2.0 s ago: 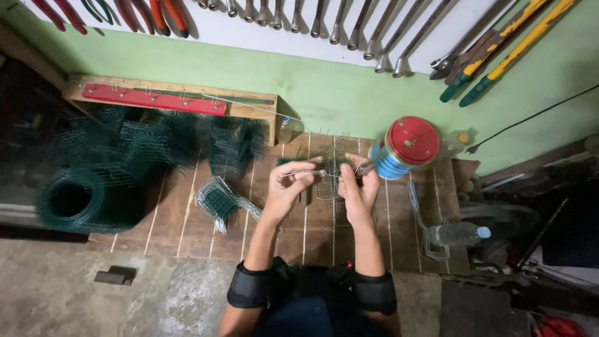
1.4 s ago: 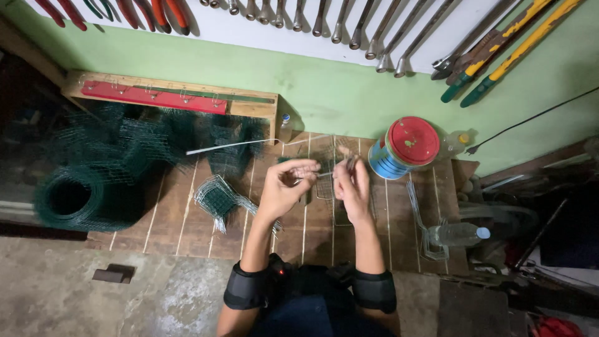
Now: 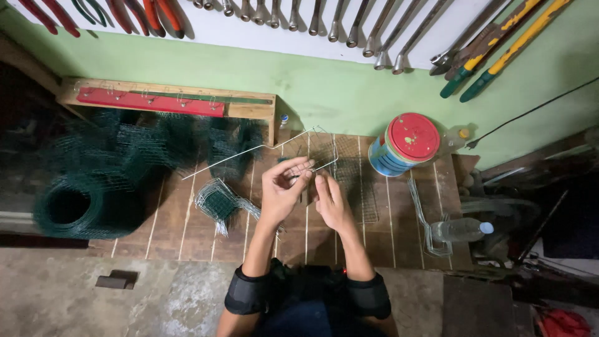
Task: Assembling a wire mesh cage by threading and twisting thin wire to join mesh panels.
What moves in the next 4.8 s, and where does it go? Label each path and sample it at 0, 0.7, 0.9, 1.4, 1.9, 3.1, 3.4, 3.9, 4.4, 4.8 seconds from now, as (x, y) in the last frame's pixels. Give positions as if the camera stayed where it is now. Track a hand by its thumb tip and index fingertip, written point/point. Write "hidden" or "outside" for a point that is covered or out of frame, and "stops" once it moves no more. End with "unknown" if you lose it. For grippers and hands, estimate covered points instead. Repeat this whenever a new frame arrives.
bent silver wire frame: (304, 133) (303, 160) (305, 137) (308, 141) (309, 143) (307, 143) (320, 155) (329, 167) (328, 157) (309, 140)
small green mesh panel: (311, 155) (306, 166) (308, 160) (312, 161) (314, 161) (311, 160) (323, 168) (332, 177) (335, 171) (326, 157)
left hand: (309, 174)/(307, 158) (302, 177)/(308, 167) (303, 180)/(302, 160) (304, 183)/(309, 163) (307, 184)/(313, 163) (304, 180)/(306, 158) (307, 186)/(311, 173) (312, 193)/(321, 182) (319, 191)/(323, 183) (318, 182)/(319, 172)
right hand: (319, 176)/(309, 176) (314, 175)/(310, 192) (312, 179)/(312, 176) (314, 183)/(319, 177) (316, 182)/(322, 178) (314, 184)/(317, 175) (319, 192)/(322, 179) (326, 201)/(325, 186) (333, 195)/(332, 185) (329, 184)/(331, 180)

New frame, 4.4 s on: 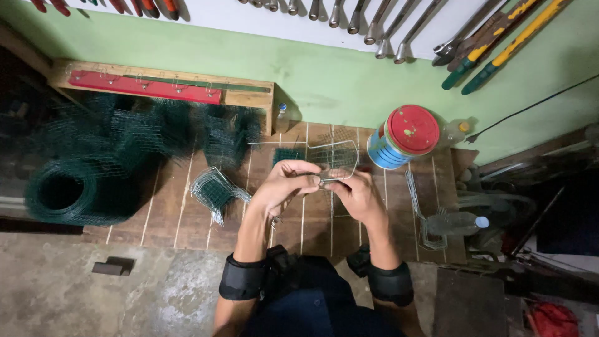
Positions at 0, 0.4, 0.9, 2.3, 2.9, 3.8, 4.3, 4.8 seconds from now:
bent silver wire frame: (324, 145) (305, 128) (316, 127) (366, 112) (367, 113) (352, 118) (342, 120) (347, 153)
small green mesh panel: (330, 159) (322, 145) (339, 143) (388, 128) (388, 129) (375, 134) (360, 139) (331, 159)
red-handled pliers: hidden hidden (361, 176) (409, 155) (411, 157) (398, 157) (385, 162) (374, 153)
left hand: (315, 180)/(318, 171) (314, 170)/(315, 160) (325, 168)/(327, 144) (368, 149)/(368, 138) (373, 160)/(368, 139) (360, 162)/(356, 143) (341, 160)/(341, 146) (310, 162)/(293, 122)
right hand: (328, 184)/(327, 174) (325, 173)/(327, 168) (363, 160)/(350, 160) (400, 145)/(398, 150) (402, 146)/(399, 151) (387, 149)/(384, 154) (378, 153)/(375, 151) (359, 150)/(356, 141)

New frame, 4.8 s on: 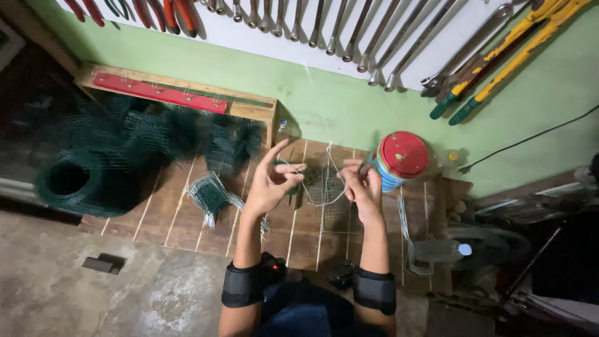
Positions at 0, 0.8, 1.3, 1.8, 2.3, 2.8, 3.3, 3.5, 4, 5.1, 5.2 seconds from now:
bent silver wire frame: (337, 173) (316, 161) (314, 163) (312, 158) (298, 128) (309, 118) (322, 120) (324, 124) (338, 129) (347, 137) (350, 139)
small green mesh panel: (321, 178) (295, 178) (292, 178) (293, 174) (299, 143) (324, 139) (339, 139) (341, 142) (357, 149) (366, 158) (369, 159)
red-handled pliers: (362, 176) (317, 177) (317, 178) (319, 176) (330, 176) (350, 170) (371, 171) (372, 176) (382, 181) (388, 194) (389, 195)
left hand: (300, 178)/(288, 141) (275, 155)/(284, 160) (274, 157)/(283, 161) (273, 154)/(282, 157) (274, 153)/(265, 142) (305, 164)/(305, 152) (328, 175)/(318, 153) (334, 173)/(319, 158) (346, 178)/(331, 162) (359, 186)/(342, 178) (362, 188)/(345, 179)
right hand: (348, 171)/(346, 163) (309, 174)/(306, 163) (303, 177)/(302, 162) (310, 170)/(310, 152) (309, 170)/(325, 152) (331, 164)/(342, 151) (345, 164)/(359, 155) (348, 168)/(361, 163) (360, 173)/(374, 169) (369, 189)/(382, 172) (370, 188)/(383, 174)

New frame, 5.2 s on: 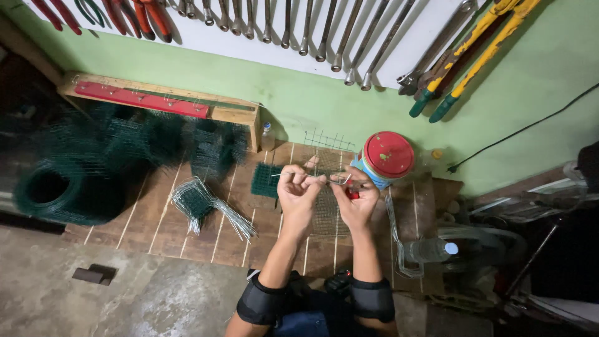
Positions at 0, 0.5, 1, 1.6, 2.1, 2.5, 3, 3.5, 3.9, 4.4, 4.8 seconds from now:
bent silver wire frame: (309, 134) (317, 143) (322, 152) (330, 139) (349, 188) (345, 186) (349, 178) (345, 173) (345, 176) (343, 176) (338, 180)
small green mesh panel: (328, 154) (339, 156) (342, 162) (347, 156) (339, 173) (332, 171) (339, 158) (339, 150) (341, 153) (340, 153) (334, 158)
red-handled pliers: (353, 188) (372, 184) (377, 181) (372, 178) (391, 175) (369, 186) (370, 179) (369, 176) (372, 180) (370, 180) (364, 182)
left hand: (321, 181)/(303, 173) (337, 180)/(316, 181) (346, 180)/(325, 185) (341, 179)/(325, 173) (318, 166)/(294, 134) (311, 162)/(290, 137) (321, 171)/(292, 135) (324, 179)/(322, 154) (321, 173)/(313, 155) (320, 177)/(315, 155) (313, 171)/(307, 158)
right hand: (334, 183)/(346, 168) (347, 184)/(370, 174) (355, 180)/(370, 177) (350, 179)/(361, 176) (381, 169)/(384, 155) (361, 179)/(358, 168) (362, 170)/(364, 166) (363, 166)/(366, 163) (361, 173)/(370, 168) (360, 174)/(368, 170) (352, 176)/(360, 171)

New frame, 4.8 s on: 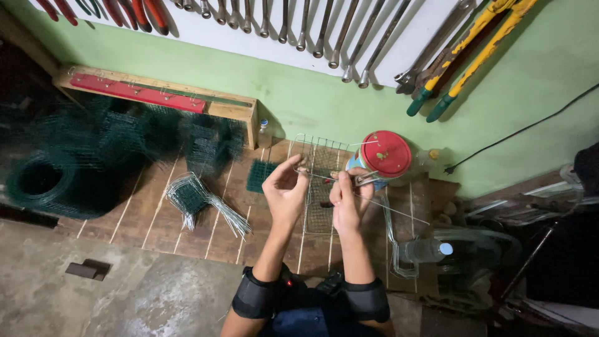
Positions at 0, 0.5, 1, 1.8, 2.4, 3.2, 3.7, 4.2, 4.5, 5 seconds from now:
bent silver wire frame: (329, 179) (328, 176) (326, 171) (296, 164) (280, 162) (272, 162) (271, 163) (277, 167) stops
small green mesh panel: (327, 157) (323, 154) (320, 147) (293, 141) (277, 137) (268, 136) (269, 136) (268, 140) (271, 141) (272, 144)
red-handled pliers: (356, 182) (353, 179) (349, 176) (320, 168) (301, 168) (289, 165) (289, 166) (294, 173) stops
left hand: (304, 169)/(300, 157) (303, 170)/(298, 155) (306, 175)/(300, 151) (279, 160)/(272, 144) (261, 155)/(259, 142) (258, 161)/(254, 142) (257, 162)/(255, 140) (258, 164)/(253, 141) (259, 162)/(256, 145) (264, 162)/(260, 148)
right hand: (344, 176)/(351, 171) (341, 172)/(349, 168) (341, 168)/(348, 165) (311, 161)/(318, 159) (293, 159)/(299, 158) (280, 157)/(287, 154) (281, 157)/(287, 156) (276, 174)/(294, 158) (278, 173)/(297, 162) (280, 164)/(294, 161)

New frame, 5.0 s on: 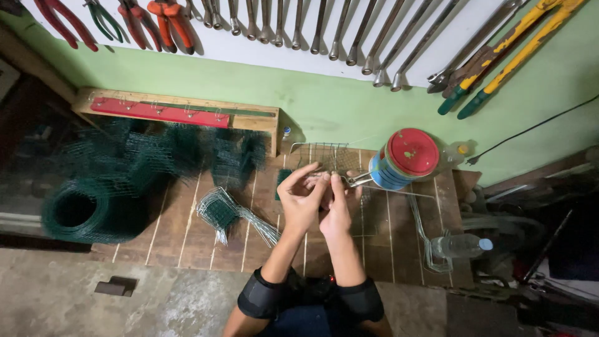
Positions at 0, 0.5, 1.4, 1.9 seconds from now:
left hand: (325, 178)/(318, 164) (321, 178)/(311, 161) (318, 180)/(316, 165) (316, 176)/(305, 154)

